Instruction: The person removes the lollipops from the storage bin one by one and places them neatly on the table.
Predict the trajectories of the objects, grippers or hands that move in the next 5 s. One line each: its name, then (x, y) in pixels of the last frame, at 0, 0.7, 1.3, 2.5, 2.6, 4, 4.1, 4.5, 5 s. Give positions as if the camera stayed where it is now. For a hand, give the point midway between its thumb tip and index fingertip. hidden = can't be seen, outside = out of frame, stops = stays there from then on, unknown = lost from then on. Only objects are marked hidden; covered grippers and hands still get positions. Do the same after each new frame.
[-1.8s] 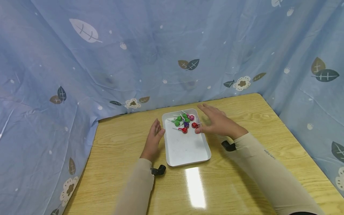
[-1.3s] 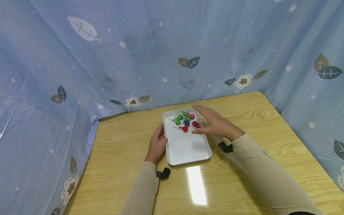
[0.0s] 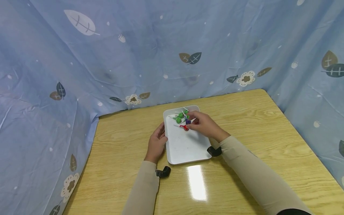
red lollipop: (185, 128) (185, 128) (184, 128) (188, 123) (188, 123) (202, 108) (204, 108) (211, 107) (216, 108)
right hand: (188, 121) (185, 126) (186, 130) (188, 125) (188, 125) (203, 109) (205, 109) (211, 108) (216, 109)

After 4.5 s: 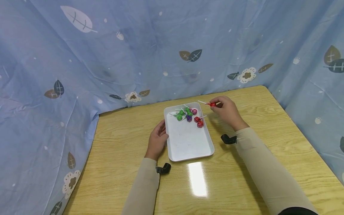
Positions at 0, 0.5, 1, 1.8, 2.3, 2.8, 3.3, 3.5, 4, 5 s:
red lollipop: (212, 105) (217, 105) (220, 107) (223, 105) stops
right hand: (212, 105) (217, 106) (220, 108) (223, 106) (223, 105) (223, 105) (224, 104) (224, 104) (225, 104) (229, 105)

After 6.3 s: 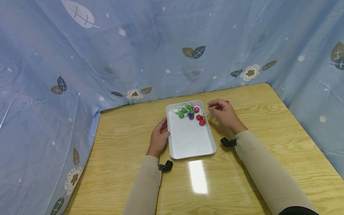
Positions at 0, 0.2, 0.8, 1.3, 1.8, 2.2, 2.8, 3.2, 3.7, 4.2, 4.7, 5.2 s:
purple lollipop: (191, 116) (191, 116) (191, 116) (191, 116) (190, 115) (190, 117) (188, 119) (187, 119) (187, 119) (190, 116) (192, 112) (196, 109)
right hand: (210, 106) (206, 104) (191, 108) (189, 113) (189, 115) (189, 118) (188, 120) (187, 121) (187, 120) (189, 118) (192, 113) (196, 110)

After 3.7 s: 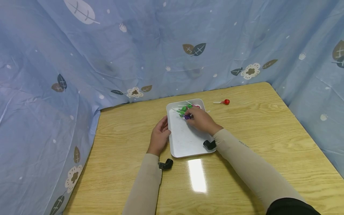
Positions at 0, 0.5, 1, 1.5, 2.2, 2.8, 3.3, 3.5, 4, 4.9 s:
purple lollipop: (188, 117) (190, 114) (193, 110) (197, 107) (204, 102) (215, 100) (220, 103) (221, 104) (225, 106) (227, 107)
right hand: (187, 119) (190, 116) (193, 111) (196, 109) (205, 102) (216, 101) (221, 104) (222, 105) (226, 107) (229, 107)

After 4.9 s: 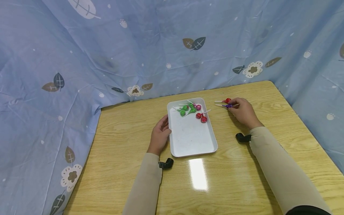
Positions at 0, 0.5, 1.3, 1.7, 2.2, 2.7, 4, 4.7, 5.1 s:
right hand: (231, 106) (232, 105) (232, 105) (232, 104) (232, 104) (232, 104) (232, 101) (223, 100) (216, 101)

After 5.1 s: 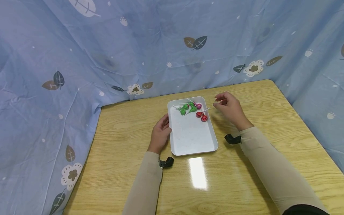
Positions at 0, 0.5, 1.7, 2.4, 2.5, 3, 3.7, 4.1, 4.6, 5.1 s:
right hand: (217, 100) (208, 103) (192, 107) (186, 108) (185, 108) (183, 110) (183, 112) stops

